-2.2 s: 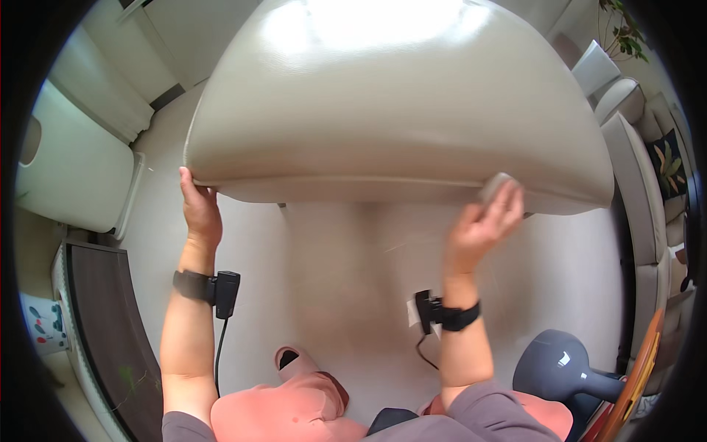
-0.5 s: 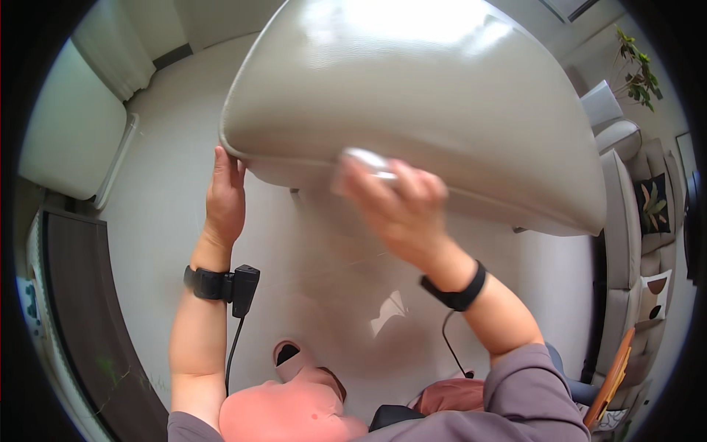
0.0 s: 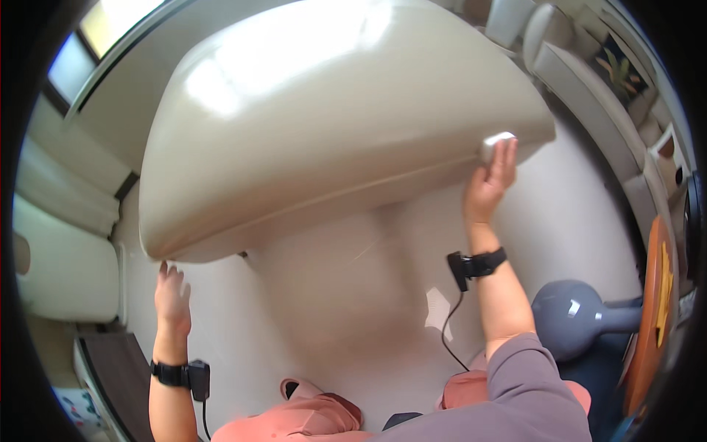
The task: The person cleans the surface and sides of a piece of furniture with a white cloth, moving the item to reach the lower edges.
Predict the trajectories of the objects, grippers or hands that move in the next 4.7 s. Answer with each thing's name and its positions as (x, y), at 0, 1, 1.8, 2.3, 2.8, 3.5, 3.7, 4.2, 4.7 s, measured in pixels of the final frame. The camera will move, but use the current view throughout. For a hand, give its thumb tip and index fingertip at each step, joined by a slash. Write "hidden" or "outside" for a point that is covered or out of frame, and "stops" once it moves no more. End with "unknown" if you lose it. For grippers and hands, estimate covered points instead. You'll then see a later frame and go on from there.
white cleaning sponge: (497, 146) (538, 137) (518, 170) (528, 150) (522, 156) (487, 185) (519, 162) (413, 195) (481, 181)
left hand: (173, 273)/(165, 260) (258, 262)/(253, 244) (230, 250)/(231, 225) (214, 278)/(212, 240) (221, 282)/(216, 240) (267, 315)/(269, 273) (262, 328)/(261, 287) (264, 315)/(263, 280) (239, 343)/(236, 308)
right hand: (486, 167)/(501, 140) (538, 142)/(544, 142) (513, 170)/(526, 171) (522, 157)/(535, 151) (519, 163)/(529, 160) (481, 185)/(496, 187) (521, 164)/(519, 159) (418, 197)/(432, 194) (484, 179)/(480, 171)

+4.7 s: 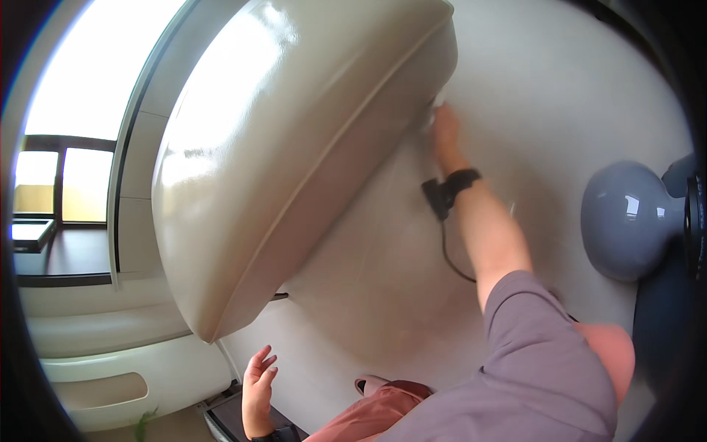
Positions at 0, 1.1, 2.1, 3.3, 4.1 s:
white cleaning sponge: (437, 110) (291, 257) (358, 211) (345, 201) (285, 282)
left hand: (275, 371)/(268, 347) (260, 358)/(245, 334) (260, 350)/(246, 325) (264, 364)/(250, 335) (261, 363)/(248, 334)
right hand: (436, 108)/(432, 100) (304, 272)/(297, 247) (360, 231)/(367, 203) (342, 202)/(357, 183) (291, 283)/(295, 262)

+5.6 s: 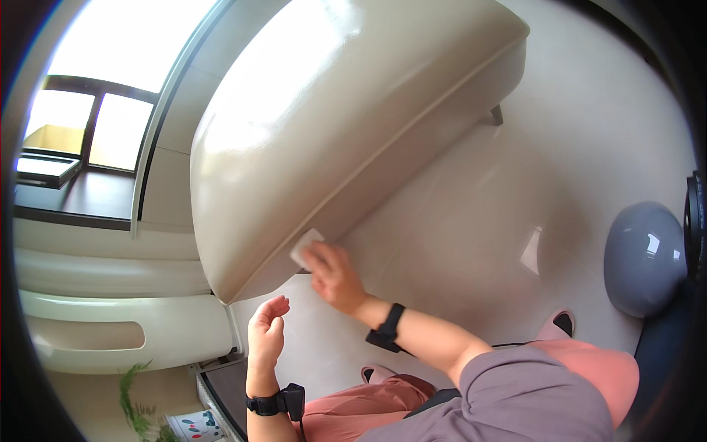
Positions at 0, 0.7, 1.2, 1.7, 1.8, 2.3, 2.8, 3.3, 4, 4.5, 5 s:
white cleaning sponge: (307, 249) (345, 202) (362, 183) (384, 227) (396, 218) (401, 222) (419, 233) (467, 144) (487, 66) (473, 23) (371, 188)
left hand: (278, 320)/(284, 299) (283, 328)/(285, 306) (283, 326)/(282, 304) (272, 326)/(269, 302) (271, 328)/(269, 303) (213, 336)/(201, 305) (240, 310)/(231, 297) (244, 294)/(236, 285) (266, 324)/(270, 305) (254, 329)/(255, 307) (251, 326)/(254, 304)
right hand: (322, 271)/(312, 244) (335, 227)/(338, 196) (346, 210)/(352, 180) (400, 224)/(385, 206) (414, 210)/(390, 197) (416, 206)/(378, 201) (425, 217)/(400, 219) (473, 131)/(465, 120) (484, 58)/(495, 59) (471, 11)/(482, 12) (368, 199)/(382, 172)

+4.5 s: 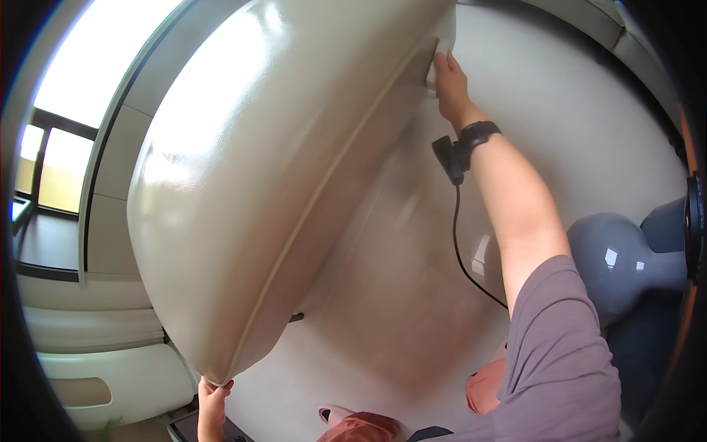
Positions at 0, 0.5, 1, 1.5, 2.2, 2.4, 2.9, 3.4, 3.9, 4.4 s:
beige leather ottoman: (265, 149) (265, 154) (255, 153) (266, 157) (266, 152) (264, 151) (262, 157) (265, 161) (259, 172) (256, 175)
white cleaning sponge: (436, 64) (331, 244) (429, 116) (366, 211) (362, 206) (320, 289) (408, 126) (345, 261) (415, 106) (374, 150)
right hand: (438, 53)/(446, 51) (329, 256)/(342, 227) (427, 110)/(431, 109) (364, 210)/(370, 192) (358, 210)/(362, 196) (322, 287)/(332, 265) (404, 130)/(418, 118) (346, 277)/(358, 248) (399, 119)/(421, 101) (372, 181)/(374, 160)

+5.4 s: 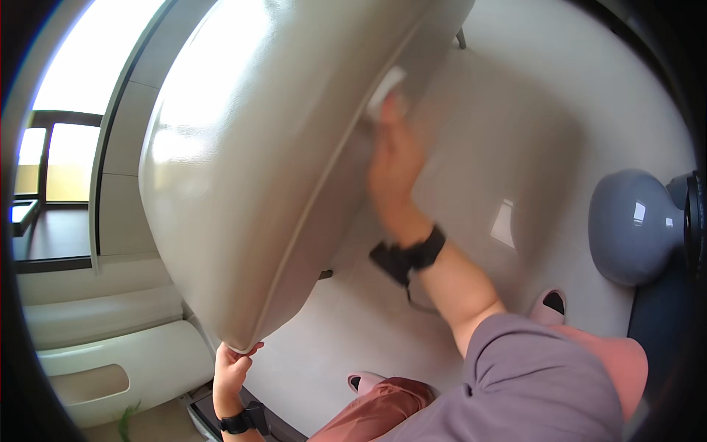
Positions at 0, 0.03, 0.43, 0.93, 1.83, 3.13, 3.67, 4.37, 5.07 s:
beige leather ottoman: (271, 124) (269, 124) (276, 128) (277, 125) (296, 124) (303, 125) (304, 109) (320, 90) (314, 77)
white cleaning sponge: (386, 92) (370, 115) (316, 308) (442, 125) (454, 56) (385, 272) (402, 182) (441, 103) (442, 85)
left hand: (248, 361)/(251, 336) (246, 361)/(249, 336) (250, 358)/(254, 334) (236, 319)/(241, 308) (278, 337)/(285, 322) (274, 326)/(278, 315) (257, 307)/(284, 294) (296, 243)/(337, 230) (239, 236)/(260, 218)
right hand: (389, 121)/(388, 97) (371, 145)/(368, 121) (339, 314)/(326, 306) (448, 147)/(452, 126) (454, 62)/(454, 52) (403, 285)/(396, 266) (400, 207)/(410, 177) (443, 130)/(441, 112) (452, 118)/(453, 97)

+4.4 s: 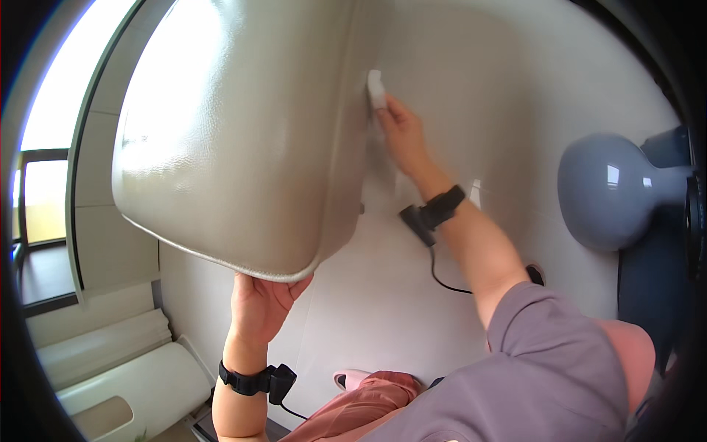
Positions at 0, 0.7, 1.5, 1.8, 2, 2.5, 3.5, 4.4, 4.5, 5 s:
beige leather ottoman: (243, 99) (237, 88) (235, 92) (235, 96) (238, 101) (264, 88) (262, 82) (272, 89) (274, 83) (308, 85)
white cleaning sponge: (376, 90) (370, 71) (393, 64) (349, 266) (401, 258) (419, 217) (423, 243) (469, 246) (465, 250) hidden
left hand: (242, 253)/(281, 235) (194, 254)/(212, 234) (200, 242)/(201, 225) (195, 246)/(195, 227) (179, 243)/(185, 230) (170, 278)/(172, 270) (150, 203)/(157, 205) (143, 247)/(155, 233) (140, 239)/(152, 221) (143, 238)/(149, 232)
right hand: (380, 117)/(377, 98) (384, 103)/(383, 82) (399, 92)/(399, 72) (366, 273)/(352, 259) (416, 261)/(407, 242) (422, 225)/(415, 203) (427, 224)/(426, 210) (482, 231)/(485, 222) (475, 236)/(477, 226) (450, 231)/(454, 219)

